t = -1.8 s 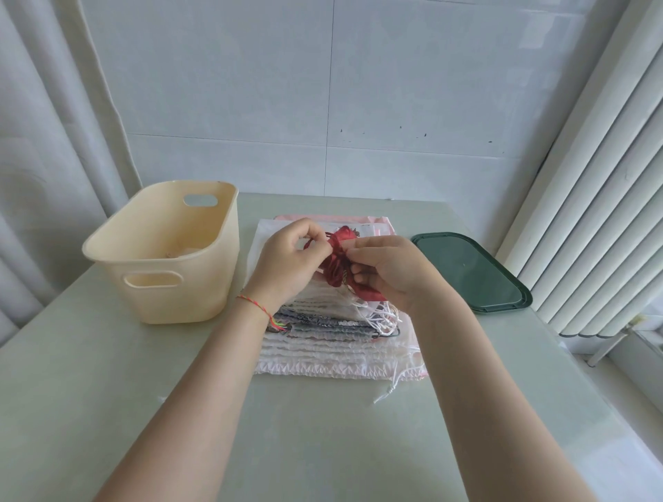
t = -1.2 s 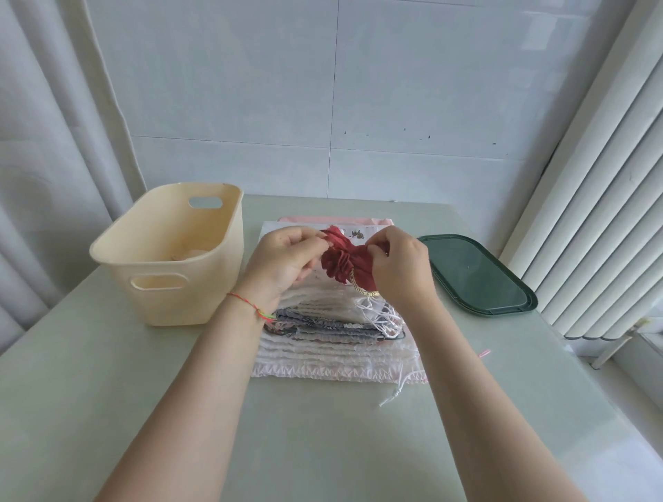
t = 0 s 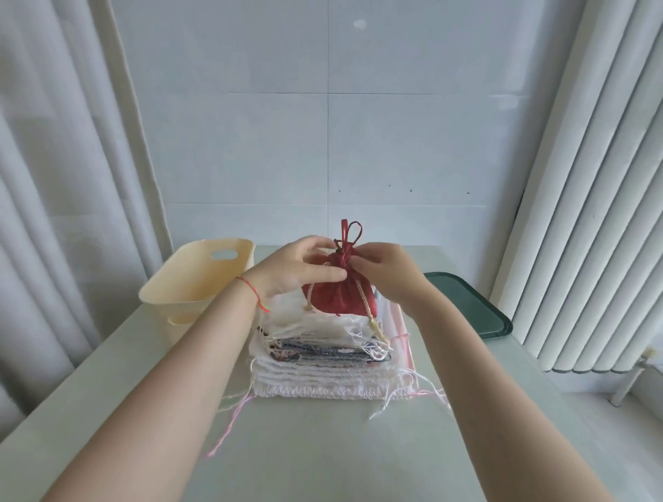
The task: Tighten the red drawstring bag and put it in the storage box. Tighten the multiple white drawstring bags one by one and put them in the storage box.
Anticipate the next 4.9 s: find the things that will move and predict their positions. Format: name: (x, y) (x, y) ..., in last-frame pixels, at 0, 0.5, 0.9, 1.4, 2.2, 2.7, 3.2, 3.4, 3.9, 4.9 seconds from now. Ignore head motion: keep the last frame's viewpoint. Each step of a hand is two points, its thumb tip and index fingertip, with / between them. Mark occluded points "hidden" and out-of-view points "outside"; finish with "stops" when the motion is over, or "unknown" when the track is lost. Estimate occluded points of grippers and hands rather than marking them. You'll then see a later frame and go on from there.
red satin drawstring bag: (340, 288) (319, 276) (227, 213) (204, 263) (216, 280) stops
small white bag with red drawstring: hidden hidden (338, 302) (338, 302) (338, 302) (330, 300) (333, 301) (334, 301) (338, 301) (336, 328)
left hand: (344, 276)/(342, 253) (315, 254)/(316, 249) (206, 206)/(207, 201) (191, 252)/(186, 260) (322, 285)/(318, 292) (316, 312)/(329, 305) (308, 311)/(314, 292) (312, 303)/(319, 292) (337, 258)/(339, 257) (333, 280)/(341, 289)
right hand: (352, 259)/(345, 267) (337, 259)/(339, 266) (252, 206)/(249, 210) (223, 255)/(229, 256) (345, 291)/(348, 295) (336, 321)/(332, 312) (330, 313)/(336, 305) (341, 311)/(335, 306) (350, 263)/(339, 261) (381, 261)/(370, 253)

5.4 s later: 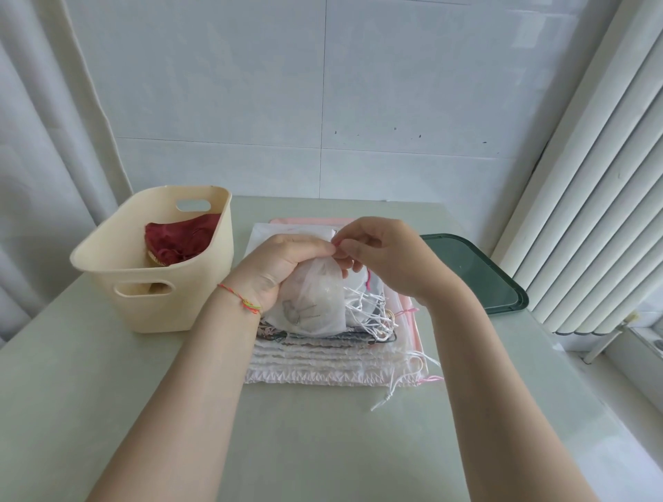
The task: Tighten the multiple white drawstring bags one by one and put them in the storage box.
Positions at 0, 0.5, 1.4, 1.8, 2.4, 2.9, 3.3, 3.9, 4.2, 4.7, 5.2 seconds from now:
small white bag with red drawstring: (314, 297) (325, 276) (335, 286) (334, 289) (321, 285) (317, 309) (325, 296) (331, 283) (339, 293) (339, 285) (324, 287)
left hand: (337, 250)/(346, 255) (332, 226)/(341, 225) (339, 231)/(347, 239) (340, 236)/(347, 241) (336, 233)/(344, 228) (355, 276)/(351, 275) (355, 250)/(352, 255) (328, 230)/(336, 231) (337, 238)/(342, 242) (340, 242)/(352, 248) (343, 233)/(346, 239)
right hand: (346, 244)/(336, 247) (344, 240)/(336, 250) (336, 234)/(334, 240) (336, 243)/(340, 248) (339, 243)/(345, 247) (337, 254)/(330, 257) (360, 228)/(357, 226) (338, 232)/(337, 229) (341, 241)/(344, 243) (330, 240)/(335, 243) (343, 240)/(340, 237)

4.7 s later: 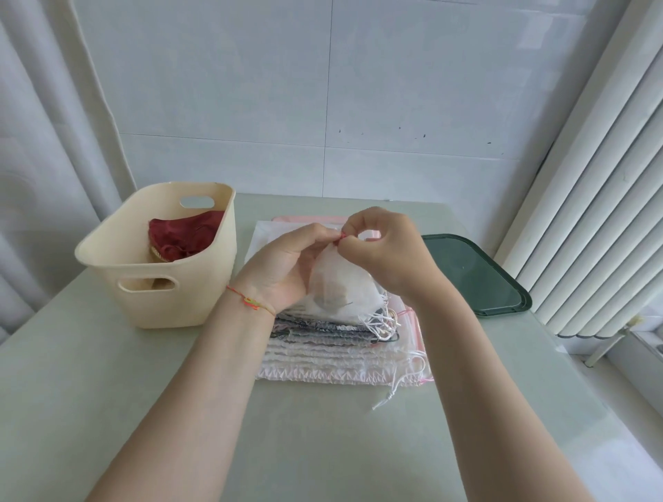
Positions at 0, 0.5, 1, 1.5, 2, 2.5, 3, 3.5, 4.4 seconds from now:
small white bag with red drawstring: (341, 284) (326, 285) (325, 293) (329, 242) (192, 222) (188, 235) stops
small white bag with pale pink drawstring: hidden hidden hidden hidden hidden (314, 275) (320, 267) (328, 276) (334, 310)
left hand: (343, 240)/(355, 246) (347, 231)/(349, 238) (343, 253)/(345, 252) (315, 202)/(319, 202) (118, 212)/(143, 193) (279, 264)/(299, 256) (318, 240)/(313, 259) (332, 242)/(329, 241) (352, 295)/(350, 270)
right hand: (333, 238)/(339, 241) (347, 238)/(343, 236) (364, 240)/(373, 237) (316, 247)/(338, 244) (209, 208)/(196, 188) (336, 255)/(327, 260) (333, 254)/(332, 235) (341, 221)/(340, 234) (372, 205)/(361, 209)

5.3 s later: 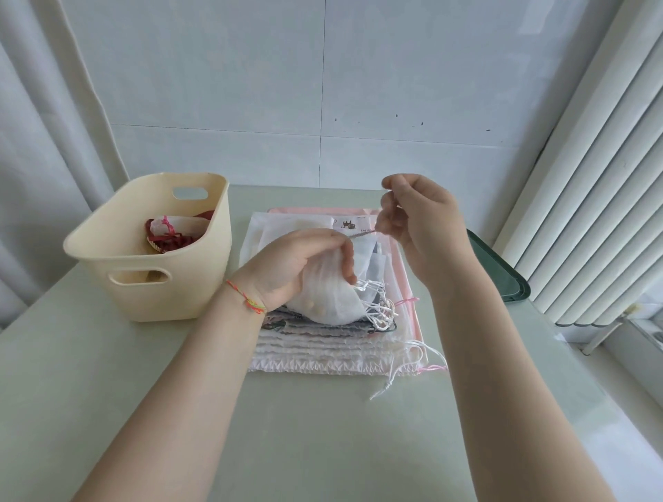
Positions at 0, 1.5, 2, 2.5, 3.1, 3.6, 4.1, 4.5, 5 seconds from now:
small white bag with pale pink drawstring: (327, 287) (321, 297) (311, 285) (321, 263) (310, 277) (315, 271) (302, 280) (307, 274) (301, 290)
left hand: (345, 239)/(349, 261) (344, 241)/(348, 259) (333, 234)/(335, 252) (328, 213)/(342, 222) (344, 225)/(342, 243) (324, 213)/(333, 235) (331, 236)/(333, 239) (322, 229)/(325, 238) (331, 250)/(335, 254)
right hand: (393, 185)/(382, 189) (403, 181)/(392, 175) (345, 216)/(337, 221) (338, 214)/(341, 219) (341, 214)/(340, 209) (325, 234)/(331, 234) (333, 240)/(342, 244) (330, 243)/(335, 239) (323, 235)/(324, 235)

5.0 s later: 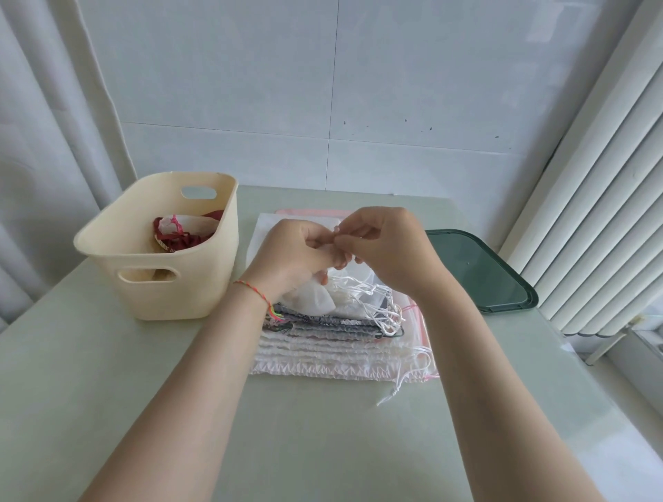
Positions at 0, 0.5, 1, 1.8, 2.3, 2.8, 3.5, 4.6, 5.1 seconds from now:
small white bag with pale pink drawstring: (310, 293) (317, 278) (314, 277) (326, 281) (321, 282) (310, 286) (309, 288) (305, 290) (301, 288)
left hand: (340, 254)/(345, 258) (340, 224)/(344, 226) (320, 222)/(327, 226) (344, 222)/(353, 228) (337, 219)/(348, 223) (340, 236)/(345, 235) (340, 228)/(342, 233) (339, 230)/(340, 237) (328, 230)/(327, 236)
right hand: (333, 238)/(335, 238) (361, 219)/(358, 223) (349, 219)/(359, 204) (333, 226)/(344, 232) (336, 230)/(337, 221) (349, 235)/(357, 233) (348, 231)/(355, 222) (345, 228)/(344, 237) (395, 221)/(378, 216)

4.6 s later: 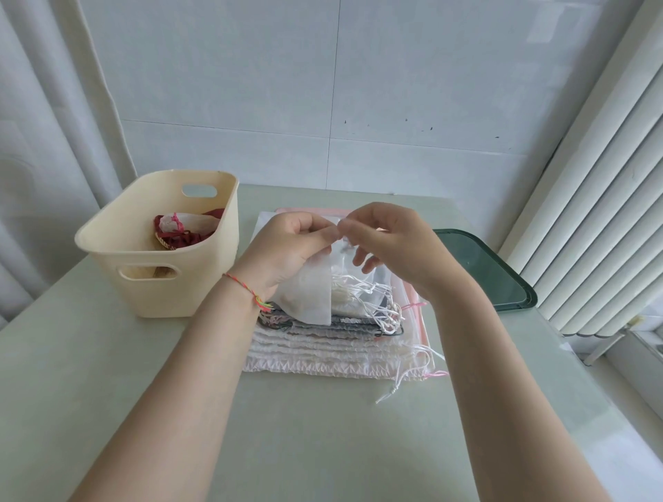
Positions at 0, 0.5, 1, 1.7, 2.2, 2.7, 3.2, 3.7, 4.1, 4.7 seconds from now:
small white bag with pale pink drawstring: (306, 288) (301, 285) (305, 293) (299, 297) (321, 262) (318, 283) (329, 268) (329, 276) (323, 278) (313, 280)
left hand: (340, 228)/(340, 236) (329, 229)/(328, 235) (339, 235)/(343, 248) (339, 251)/(344, 268) (327, 202)/(335, 201) (357, 243)/(359, 259) (338, 213)/(347, 226) (341, 223)/(350, 236) (346, 228)/(352, 231) (340, 238)/(345, 236)
right hand: (345, 227)/(344, 235) (395, 220)/(378, 214) (367, 227)/(352, 242) (399, 210)/(383, 210) (350, 238)/(341, 252) (371, 214)/(358, 224) (339, 227)/(344, 231) (341, 235)/(350, 241) (349, 237)/(355, 244) (343, 244)/(347, 250)

